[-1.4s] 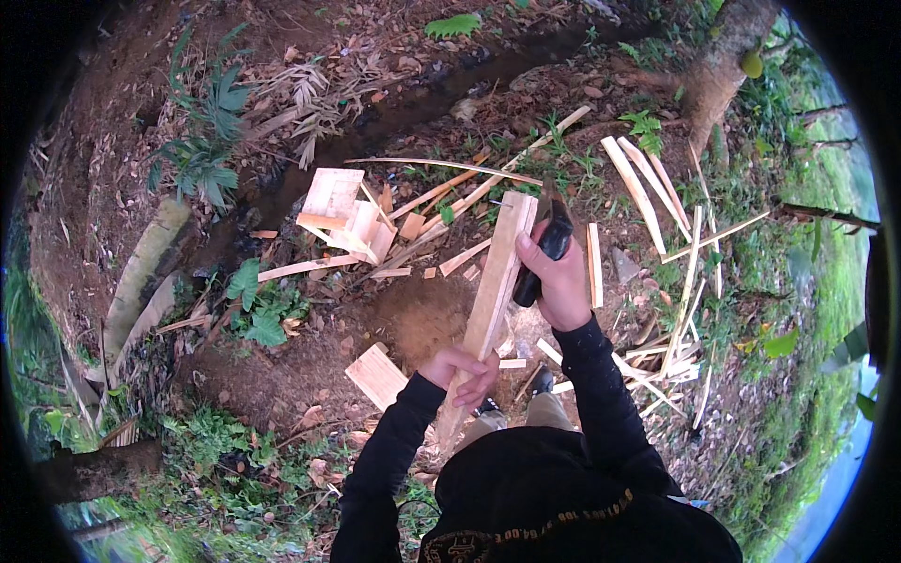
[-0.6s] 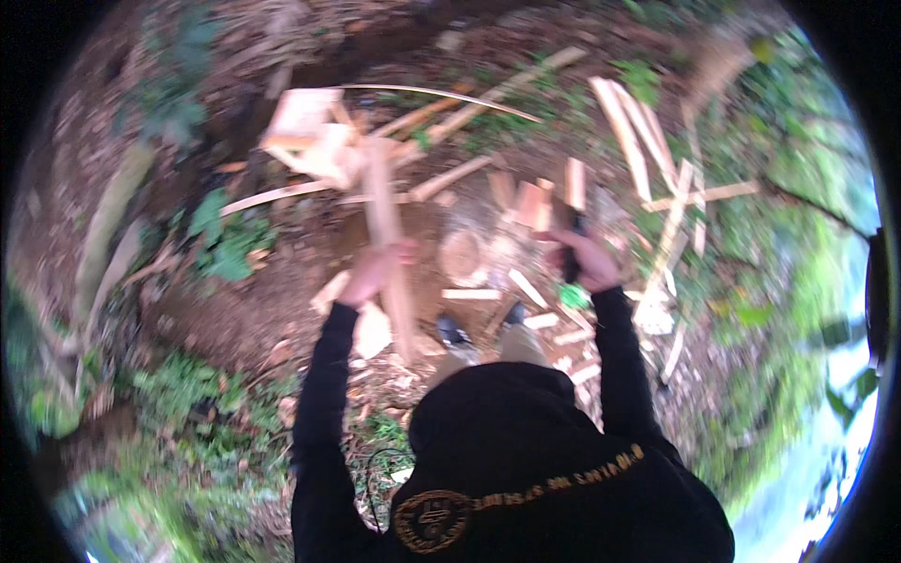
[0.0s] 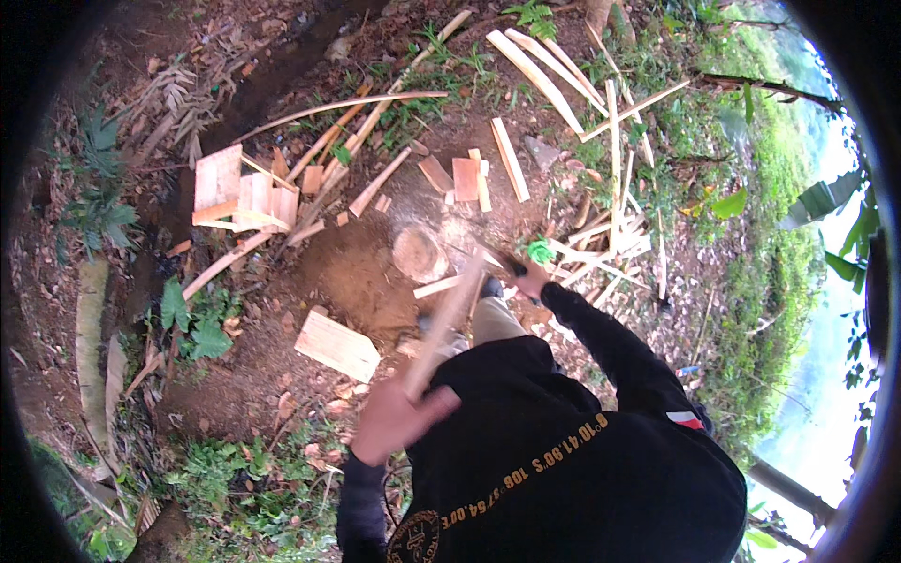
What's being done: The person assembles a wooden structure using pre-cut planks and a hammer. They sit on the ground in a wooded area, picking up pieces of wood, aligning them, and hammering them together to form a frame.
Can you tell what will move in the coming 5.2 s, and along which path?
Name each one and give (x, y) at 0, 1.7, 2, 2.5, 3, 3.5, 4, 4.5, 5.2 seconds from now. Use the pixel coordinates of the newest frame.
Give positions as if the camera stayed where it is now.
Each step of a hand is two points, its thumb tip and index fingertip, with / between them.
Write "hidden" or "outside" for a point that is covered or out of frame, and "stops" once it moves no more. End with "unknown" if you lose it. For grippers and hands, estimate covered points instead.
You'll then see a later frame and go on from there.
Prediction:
long narrow wooden plank: (445, 324) (486, 194) (502, 165) (453, 148) (399, 172) (328, 146) (308, 135) (317, 156) (482, 328)
left hand: (458, 397)/(421, 375) (444, 229)/(430, 225) (468, 198)/(457, 200) (309, 311)/(321, 300) (420, 423)/(414, 422) (351, 370)/(346, 373) (312, 340)/(311, 343) (324, 248)/(307, 220) (426, 374)/(426, 356)
right hand: (507, 278)/(515, 276) (516, 303)/(522, 300) (472, 234)/(467, 209) (421, 167)/(428, 173) (407, 183)/(417, 192) (335, 140)/(330, 146) (329, 149)/(329, 149) (314, 213)/(324, 201) (435, 341)/(448, 334)

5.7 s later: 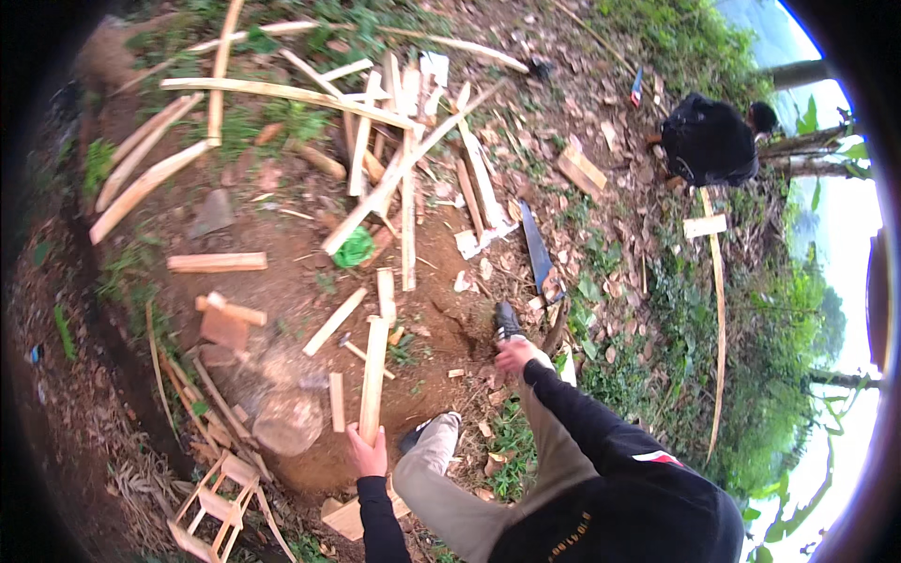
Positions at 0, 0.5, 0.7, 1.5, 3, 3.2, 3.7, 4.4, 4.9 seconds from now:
long narrow wooden plank: (372, 394) (460, 303) (460, 307) (356, 456) (255, 436) (255, 436) (255, 436) (255, 436) (278, 418)
hand saw: (539, 256) (532, 250) (528, 251) (547, 244) (376, 496) (367, 544) outside (383, 530) (410, 384)
left hand: (382, 431)/(359, 429) (452, 328)/(443, 319) (454, 329)/(444, 321) (391, 469)/(378, 478) outside outside outside (264, 538)/(266, 534) (269, 459)/(270, 450)
right hand: (503, 345)/(495, 352) (542, 302)/(550, 296) (541, 301)/(549, 299) (575, 226)/(576, 233) (417, 519)/(436, 501) (394, 559)/(432, 544) outside (431, 534)/(440, 540) (436, 412)/(437, 405)

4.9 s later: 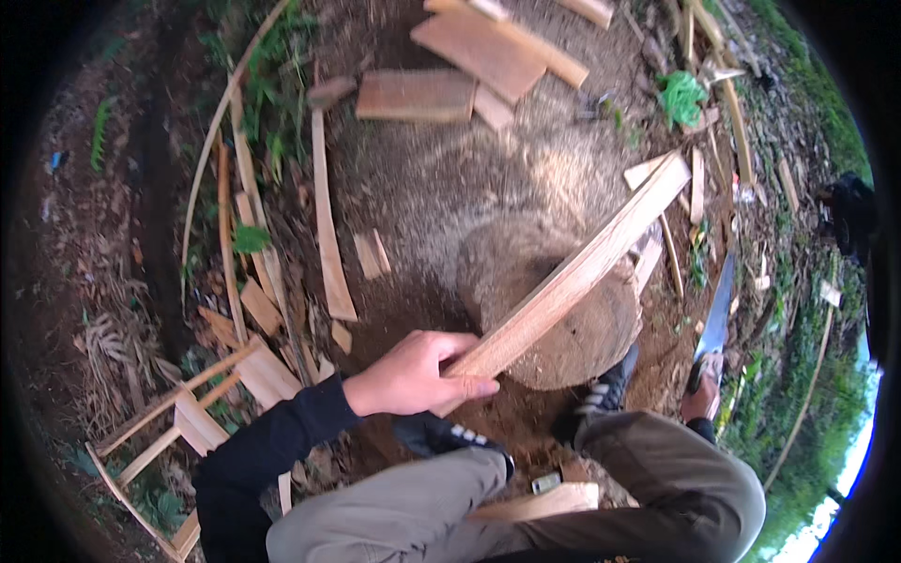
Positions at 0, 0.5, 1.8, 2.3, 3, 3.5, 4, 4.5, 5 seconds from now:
long narrow wooden plank: (566, 286) (233, 375) (138, 535) (135, 513) (141, 512) (139, 508) (140, 510) (121, 486) (125, 478)
left hand: (494, 388)/(481, 364) (233, 501)/(251, 468) (165, 546)/(165, 537) (134, 500)/(131, 504) (141, 503)/(135, 504) (139, 498)/(135, 501) (136, 497)/(135, 502) (132, 496)/(114, 481) (135, 487)/(115, 467)
right hand: (692, 379)/(701, 369) (685, 276)/(689, 269) (560, 346)/(569, 320) (569, 348)/(580, 321) (568, 357)/(579, 329) (574, 358)/(580, 326) (578, 351)/(585, 321) (577, 335)/(586, 305) (579, 321)/(580, 289)

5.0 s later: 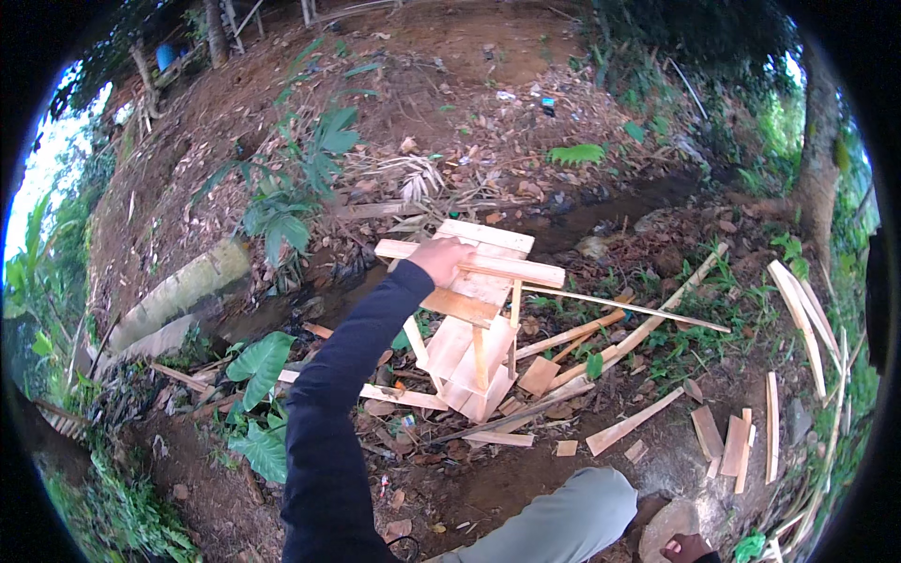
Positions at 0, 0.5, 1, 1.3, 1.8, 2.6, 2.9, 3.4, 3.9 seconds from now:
long narrow wooden plank: (472, 263) (469, 185) (451, 266) (448, 267) (448, 269) (461, 273) stops
left hand: (454, 267)/(474, 250) (456, 209)/(454, 190) (467, 260)/(450, 253) (467, 259)/(441, 251) (469, 267)/(444, 256) (517, 387)/(515, 374) outside outside outside
right hand: (661, 550)/(670, 542) (662, 552)/(672, 549) (663, 553)/(672, 549) (661, 553)/(671, 550) (662, 555)/(671, 550) (675, 543)/(688, 529) (703, 449)/(706, 445) (698, 493)/(711, 480) (699, 497)/(709, 488)

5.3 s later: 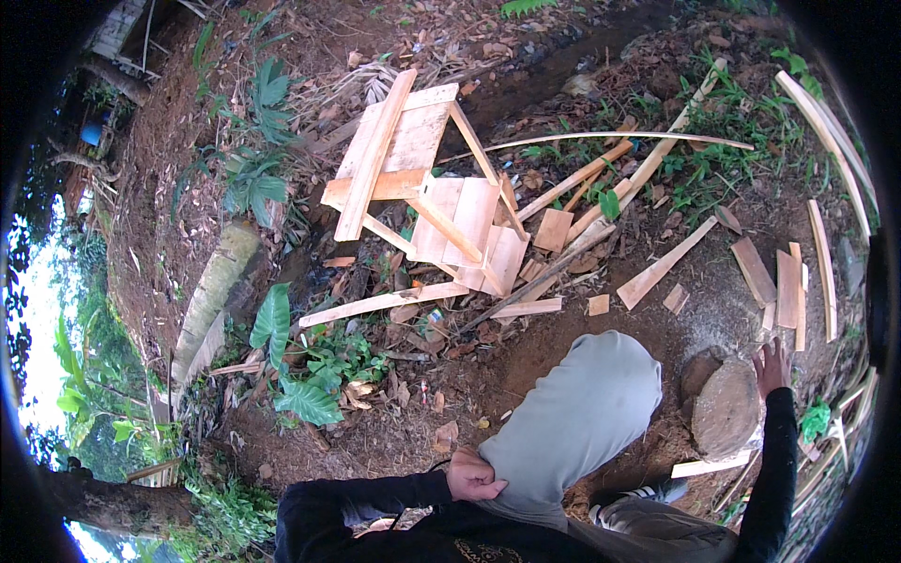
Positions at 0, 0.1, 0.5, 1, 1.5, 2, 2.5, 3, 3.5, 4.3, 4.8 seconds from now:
long narrow wooden plank: (374, 153) (374, 153) (374, 153) (374, 153) (374, 153) (374, 153) (374, 153) (372, 151) (356, 102) (849, 259) (821, 365)
left hand: (506, 485)/(477, 487) (506, 485)/(477, 487) (504, 484)/(475, 486) (504, 484)/(476, 487) (505, 485)/(477, 487) (506, 484)/(478, 486) (500, 486)/(471, 487) (383, 144)/(354, 142) (373, 110)/(349, 110) (831, 243)/(836, 269) (801, 341)/(795, 383)
right hand: (757, 357)/(766, 348) (756, 358)/(766, 348) (754, 357)/(765, 349) (756, 358)/(765, 349) (758, 357)/(767, 348) (758, 358)/(767, 349) (750, 357)/(759, 351) (745, 349)/(759, 334) (742, 336)/(754, 328) (849, 345)/(837, 328) (830, 361)/(824, 335)

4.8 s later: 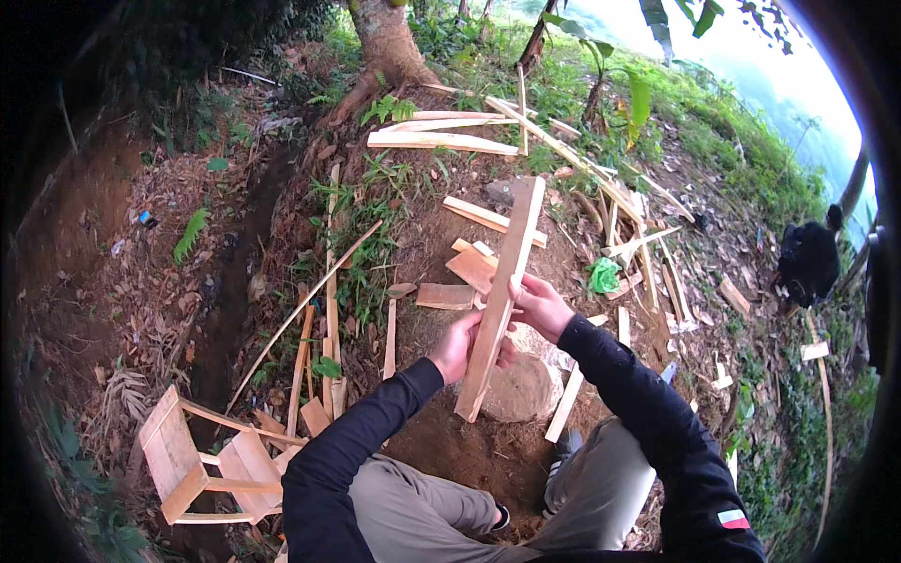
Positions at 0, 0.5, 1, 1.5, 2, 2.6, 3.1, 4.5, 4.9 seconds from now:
long narrow wooden plank: (503, 298) (525, 329) (498, 338) (506, 378) stops
short wide reddish wooden board: (472, 269) (472, 269) (472, 269) (472, 269) (472, 269) (487, 263) (483, 275) (458, 299) (457, 300)
left hand: (480, 307)/(513, 322) (465, 329)/(470, 348) (496, 375)/(484, 345) (490, 391)/(497, 364) (443, 298)/(430, 293) (477, 266)/(471, 268) (458, 281)/(455, 275) (446, 327)/(436, 323) (442, 326)/(430, 323)
right hand: (510, 284)/(494, 277) (520, 310)/(521, 309) (501, 348)/(505, 340) (494, 478)/(494, 457) (494, 463)/(498, 432) (519, 439)/(530, 414) (515, 441)/(526, 422) (508, 451)/(516, 438) (513, 450)/(521, 435)

